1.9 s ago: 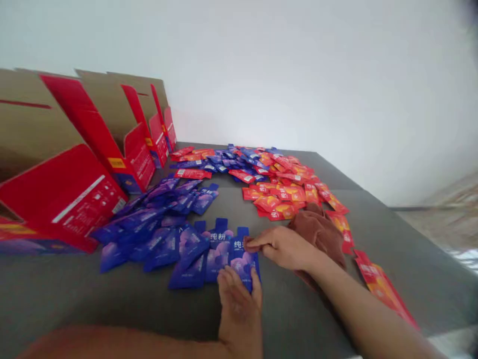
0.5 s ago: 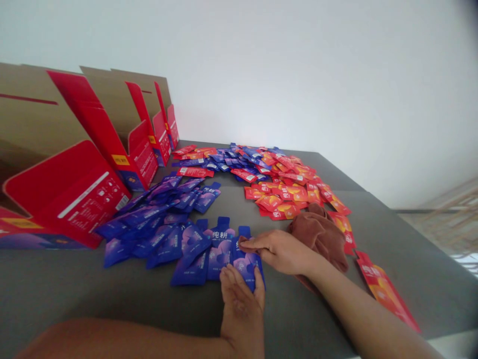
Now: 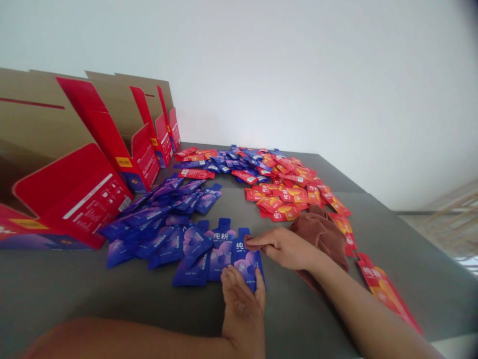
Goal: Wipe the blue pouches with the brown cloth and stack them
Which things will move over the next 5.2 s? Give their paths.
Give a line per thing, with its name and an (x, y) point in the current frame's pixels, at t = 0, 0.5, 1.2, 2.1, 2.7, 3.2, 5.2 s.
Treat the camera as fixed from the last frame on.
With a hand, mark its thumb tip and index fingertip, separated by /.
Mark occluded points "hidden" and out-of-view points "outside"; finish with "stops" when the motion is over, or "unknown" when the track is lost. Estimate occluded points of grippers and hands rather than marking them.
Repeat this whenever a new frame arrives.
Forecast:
brown cloth: (319, 240) (320, 240) (319, 242) (320, 241) (318, 241) (320, 241) (280, 193)
blue pouch: (246, 260) (247, 261) (247, 260) (247, 260) (246, 259) (246, 257) (223, 223)
left hand: (241, 296)/(255, 272) (240, 295)/(257, 271) (244, 295)/(255, 273) (240, 297)/(255, 272) (241, 297)/(255, 272) (240, 291)/(252, 268) (230, 296)/(235, 262)
right hand: (267, 250)/(243, 247) (268, 249)/(248, 249) (260, 257)/(238, 255) (267, 251)/(246, 251) (264, 251)/(242, 248) (266, 249)/(245, 248) (263, 171)/(266, 167)

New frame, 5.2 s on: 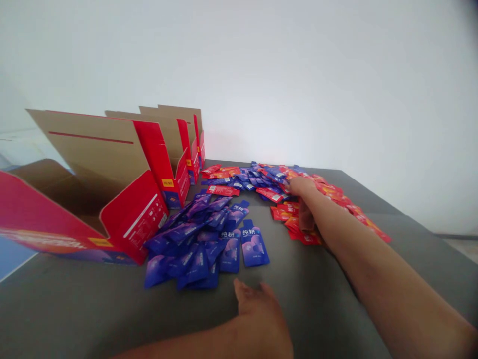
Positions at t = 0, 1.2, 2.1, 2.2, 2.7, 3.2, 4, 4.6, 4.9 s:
brown cloth: (306, 211) (336, 269) (356, 274) (356, 278) (362, 274) (357, 272) (361, 273) (364, 276) (363, 277)
blue pouch: hidden (287, 273) (283, 276) (282, 276) (281, 283) (282, 286) (282, 287) (281, 288) (278, 291)
right hand: (287, 188)/(290, 184) (308, 235)/(298, 227) (292, 267)/(283, 261) (290, 270)/(282, 261) (287, 265)/(281, 263) (289, 265)/(278, 259) (290, 268)/(282, 268) (290, 273)/(283, 272) (290, 275)/(281, 272)

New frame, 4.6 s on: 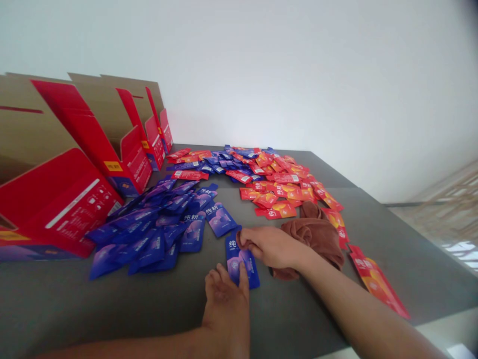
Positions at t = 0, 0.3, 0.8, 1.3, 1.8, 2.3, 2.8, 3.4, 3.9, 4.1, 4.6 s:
right hand: (251, 246)/(244, 247) (250, 248)/(242, 247) (250, 249)/(243, 252) (246, 262)/(232, 265) (245, 264)/(231, 267) (246, 259)/(231, 261) (246, 256)/(231, 258) (245, 262)/(229, 264) (246, 264)/(230, 269) (249, 250)/(235, 251) (247, 249)/(232, 249)

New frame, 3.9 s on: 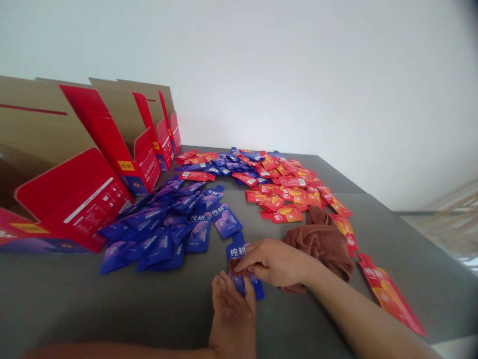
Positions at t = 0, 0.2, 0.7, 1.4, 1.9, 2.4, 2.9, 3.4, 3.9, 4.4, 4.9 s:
right hand: (252, 267)/(235, 271) (255, 253)/(241, 254) (253, 252)/(238, 252) (253, 255)/(237, 256) (254, 253)/(239, 253) (255, 253)/(238, 254) (255, 252)/(238, 254) (254, 251)/(237, 250) (254, 248)/(239, 247) (252, 250)/(237, 251) (249, 254)/(237, 258)

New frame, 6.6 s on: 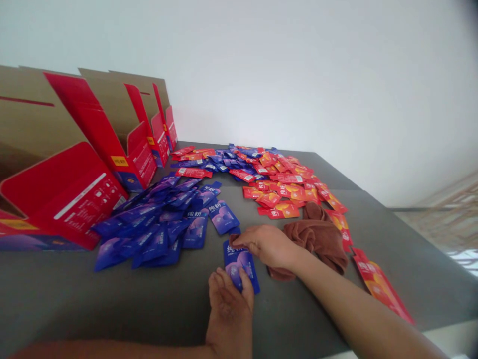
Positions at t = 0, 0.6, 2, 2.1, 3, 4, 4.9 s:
right hand: (245, 246)/(232, 249) (249, 244)/(235, 245) (249, 258)/(232, 264) (249, 249)/(234, 252) (251, 247)/(236, 251) (255, 256)/(239, 264) (253, 259)/(235, 267)

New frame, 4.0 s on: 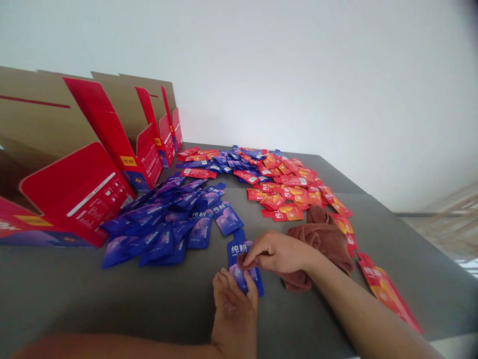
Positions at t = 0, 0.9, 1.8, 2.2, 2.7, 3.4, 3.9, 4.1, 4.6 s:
right hand: (258, 258)/(243, 265) (257, 261)/(239, 268) (256, 261)/(236, 267) (254, 254)/(234, 256) (254, 259)/(234, 264) (257, 261)/(238, 270) (255, 251)/(236, 255) (254, 253)/(235, 256) (258, 254)/(240, 259)

